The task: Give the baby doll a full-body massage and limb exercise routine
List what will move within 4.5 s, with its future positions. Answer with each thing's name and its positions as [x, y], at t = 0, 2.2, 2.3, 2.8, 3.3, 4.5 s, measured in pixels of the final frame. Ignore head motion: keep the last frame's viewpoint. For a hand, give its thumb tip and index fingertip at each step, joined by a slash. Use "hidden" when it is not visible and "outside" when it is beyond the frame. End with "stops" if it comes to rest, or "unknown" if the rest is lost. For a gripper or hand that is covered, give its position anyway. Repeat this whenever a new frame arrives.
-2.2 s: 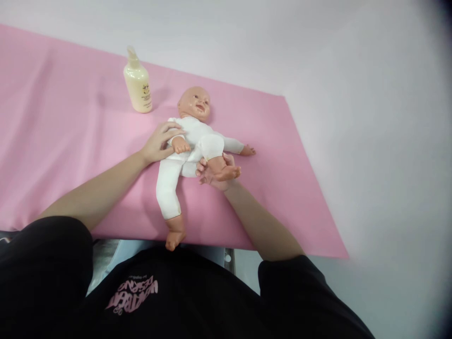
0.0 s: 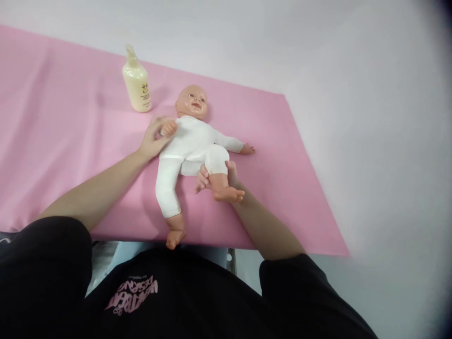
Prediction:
right hand: [226, 158]/[209, 174] [210, 156]/[205, 166] [215, 149]/[208, 156] [232, 138]/[227, 136] [237, 135]/[234, 133] [237, 133]/[240, 127]

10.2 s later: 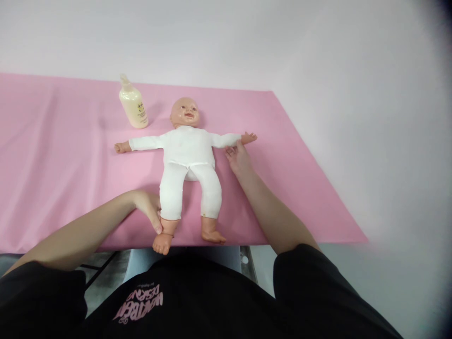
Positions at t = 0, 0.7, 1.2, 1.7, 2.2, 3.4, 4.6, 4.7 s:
right hand: [237, 138]/[236, 137] [237, 138]/[236, 138] [234, 139]/[235, 138] [232, 144]/[235, 141] stops

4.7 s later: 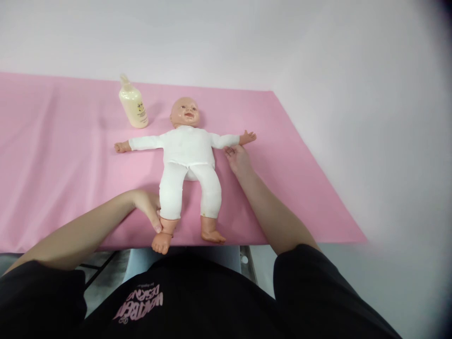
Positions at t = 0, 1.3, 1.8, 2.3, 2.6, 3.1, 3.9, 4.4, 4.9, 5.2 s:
left hand: [158, 235]/[172, 233] [143, 214]/[165, 217] [168, 165]/[175, 182] [151, 218]/[169, 221] [160, 233]/[176, 232] [160, 181]/[162, 198] [166, 175]/[178, 188] [160, 233]/[175, 232] stops
right hand: [230, 146]/[233, 140] [230, 143]/[236, 134] [206, 158]/[202, 150] [222, 141]/[228, 134] [234, 142]/[237, 139] [225, 141]/[231, 133] [206, 156]/[203, 147] [233, 142]/[236, 138] [233, 144]/[236, 140] [233, 146]/[237, 140]

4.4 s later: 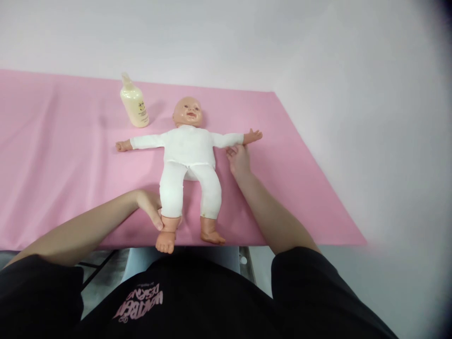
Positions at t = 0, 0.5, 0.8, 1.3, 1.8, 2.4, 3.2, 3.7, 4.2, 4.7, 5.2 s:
left hand: [160, 232]/[174, 231] [158, 234]/[175, 230] [157, 234]/[174, 231] [157, 233]/[173, 232] [157, 233]/[174, 232] [157, 233]/[174, 232] [158, 232]/[173, 231] [163, 221]/[174, 221] unknown
right hand: [234, 142]/[237, 138] [234, 144]/[237, 140] [234, 146]/[237, 140] [233, 146]/[237, 140] [232, 147]/[237, 139] [231, 147]/[238, 137] [230, 147]/[236, 136] [231, 147]/[238, 136] [223, 145]/[233, 129] [212, 156]/[211, 144] [211, 158]/[206, 146]

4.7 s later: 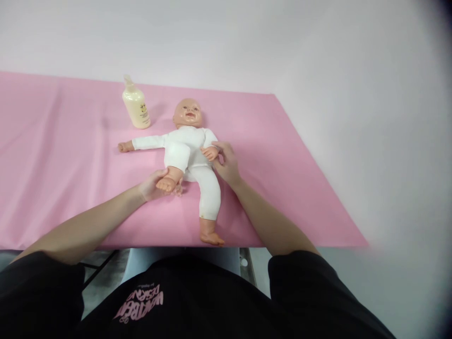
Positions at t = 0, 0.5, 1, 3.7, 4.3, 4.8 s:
right hand: [212, 157]/[212, 145] [211, 159]/[207, 148] [212, 159]/[206, 148] [227, 145]/[240, 127] [211, 158]/[208, 147] [210, 154]/[211, 141]

